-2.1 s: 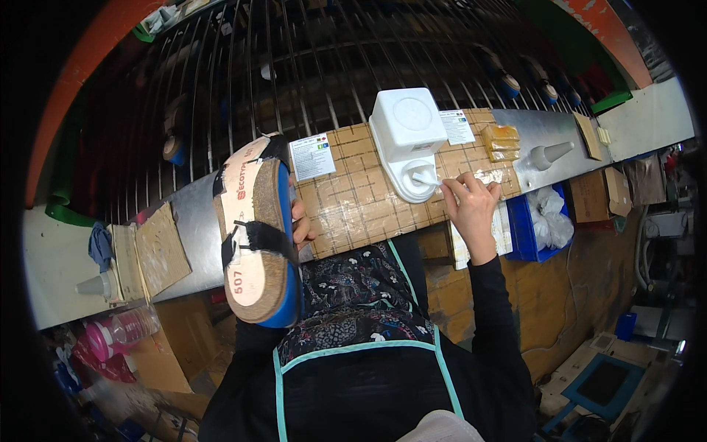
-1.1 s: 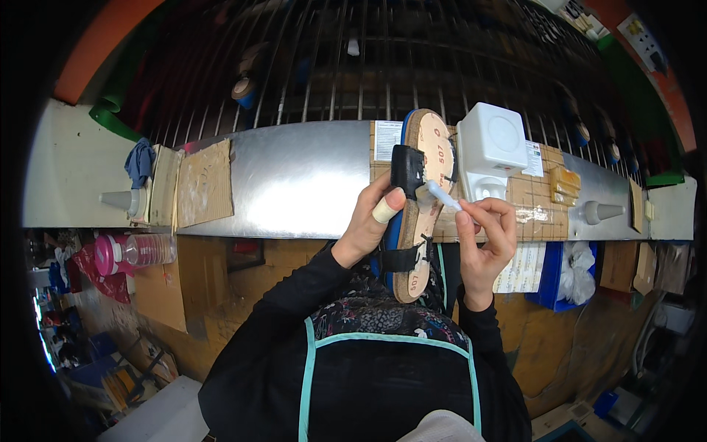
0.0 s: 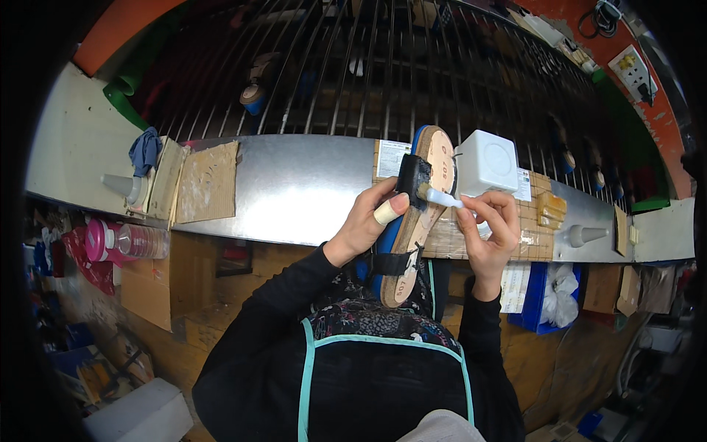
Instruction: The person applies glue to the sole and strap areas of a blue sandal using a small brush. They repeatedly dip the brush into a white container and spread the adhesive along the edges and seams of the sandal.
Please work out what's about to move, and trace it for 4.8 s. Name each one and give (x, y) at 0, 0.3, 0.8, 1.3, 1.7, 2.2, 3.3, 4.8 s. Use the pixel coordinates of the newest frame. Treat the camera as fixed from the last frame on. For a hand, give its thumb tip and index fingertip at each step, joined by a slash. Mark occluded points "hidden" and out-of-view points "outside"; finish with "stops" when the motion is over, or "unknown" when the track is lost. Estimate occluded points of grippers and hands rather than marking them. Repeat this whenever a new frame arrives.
blue sandal with black straps: (413, 215) (421, 218) (412, 214) (408, 217) (410, 214) (410, 213) (413, 187) (390, 190)
small white glue brush: (442, 198) (448, 211) (436, 229) (438, 202) (441, 208) (437, 216) (434, 240) (422, 234)
left hand: (403, 197)/(414, 189) (411, 191)/(425, 195) (393, 171)/(419, 183) (397, 186)/(409, 198) (403, 188)/(408, 196) (402, 183)/(409, 193) (404, 150)/(413, 159) (385, 156)/(382, 166)
right hand: (456, 211)/(463, 198) (465, 220)/(471, 209) (446, 244)/(451, 235) (449, 224)/(461, 212) (452, 227)/(463, 216) (448, 232)/(457, 222) (448, 250)/(458, 239) (436, 250)/(445, 239)

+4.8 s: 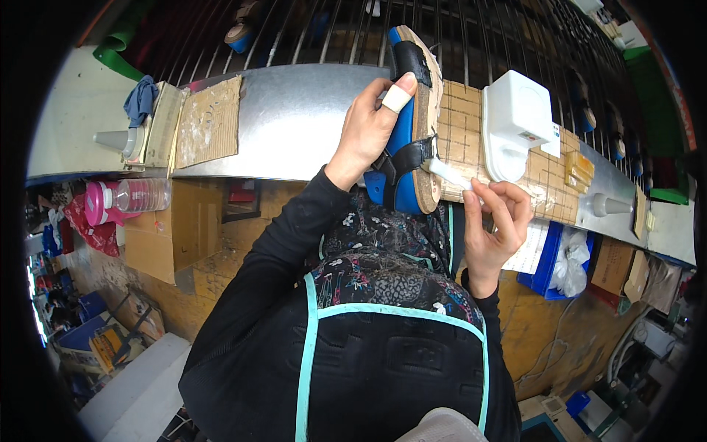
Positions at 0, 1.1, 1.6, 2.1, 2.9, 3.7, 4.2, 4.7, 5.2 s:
blue sandal with black straps: (413, 122) (424, 162) (419, 222) (422, 237) (432, 129) (433, 131) (429, 125) (469, 143) (424, 115)
small white glue brush: (449, 173) (459, 183) (434, 200) (437, 213) (430, 216) (450, 167) (445, 183) (499, 106) (517, 201)
left hand: (410, 80)/(404, 97) (431, 99)/(456, 123) (442, 172)/(464, 233) (449, 186)/(466, 248) (407, 67)/(450, 85) (421, 94)/(422, 110) (418, 89)/(419, 107) (432, 127)/(447, 119) (365, 77)/(427, 97)
right hand: (463, 193)/(474, 181) (470, 190)/(478, 177) (449, 195)/(447, 181) (449, 204)/(448, 187) (449, 224)/(457, 214) (462, 186)/(471, 177) (457, 197)/(466, 186) (510, 129)/(514, 122) (511, 213)/(514, 205)

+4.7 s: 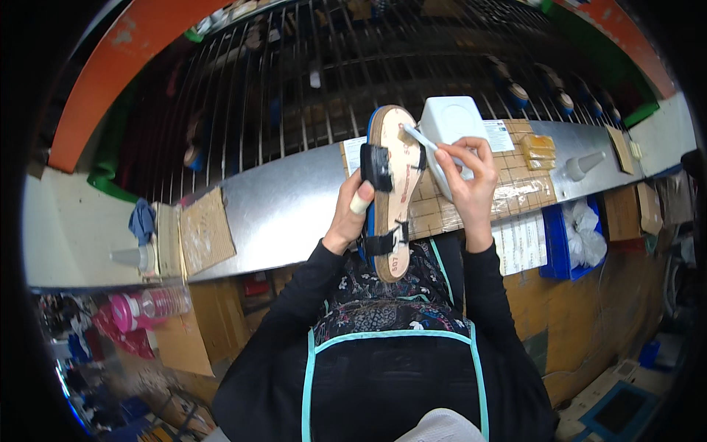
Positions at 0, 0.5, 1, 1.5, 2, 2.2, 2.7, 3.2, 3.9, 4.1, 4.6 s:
blue sandal with black straps: (391, 190) (356, 181) (350, 103) (338, 97) stops
small white glue brush: (422, 139) (482, 211) (516, 202) (559, 142) (579, 115) (564, 83) (513, 82) (568, 89) (492, 200) (485, 188) (472, 181)
blue sandal with black straps: (511, 87) (511, 87) (511, 87) (511, 87) (511, 87) (511, 87) (497, 75) (525, 79) (328, 269) (278, 239) (265, 242)
blue sandal with black straps: (559, 95) (559, 95) (559, 95) (559, 95) (552, 90) (541, 75) (536, 60) (536, 60) hidden hidden hidden
left hand: (365, 188)/(389, 170) (310, 162)/(368, 157) (319, 100)/(365, 104) (323, 108)/(341, 107) (300, 130)/(339, 133) (295, 136)/(334, 131) (309, 139)/(346, 136) (346, 164)/(390, 156) (302, 301)/(316, 203) (292, 297)/(229, 204) (301, 242)/(235, 220)
right hand: (439, 155)/(441, 146) (481, 223)/(481, 215) (525, 202)/(520, 196) (570, 141)/(559, 140) (574, 102)/(560, 103) (552, 70)/(548, 78) (490, 103)/(502, 83) (533, 129)/(553, 90) (500, 211)/(503, 210) (498, 200)/(501, 199) (486, 189)/(489, 187)

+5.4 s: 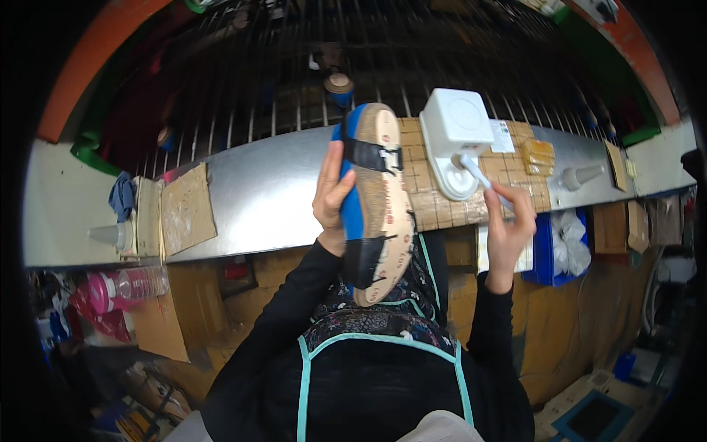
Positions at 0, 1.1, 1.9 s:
small white glue brush: (477, 173) (427, 146) (426, 165)
left hand: (356, 174)/(338, 139) (382, 194)/(374, 186) (385, 196)/(379, 185)
right hand: (488, 194)/(492, 189) (441, 170)/(445, 153) (448, 177)/(450, 161)

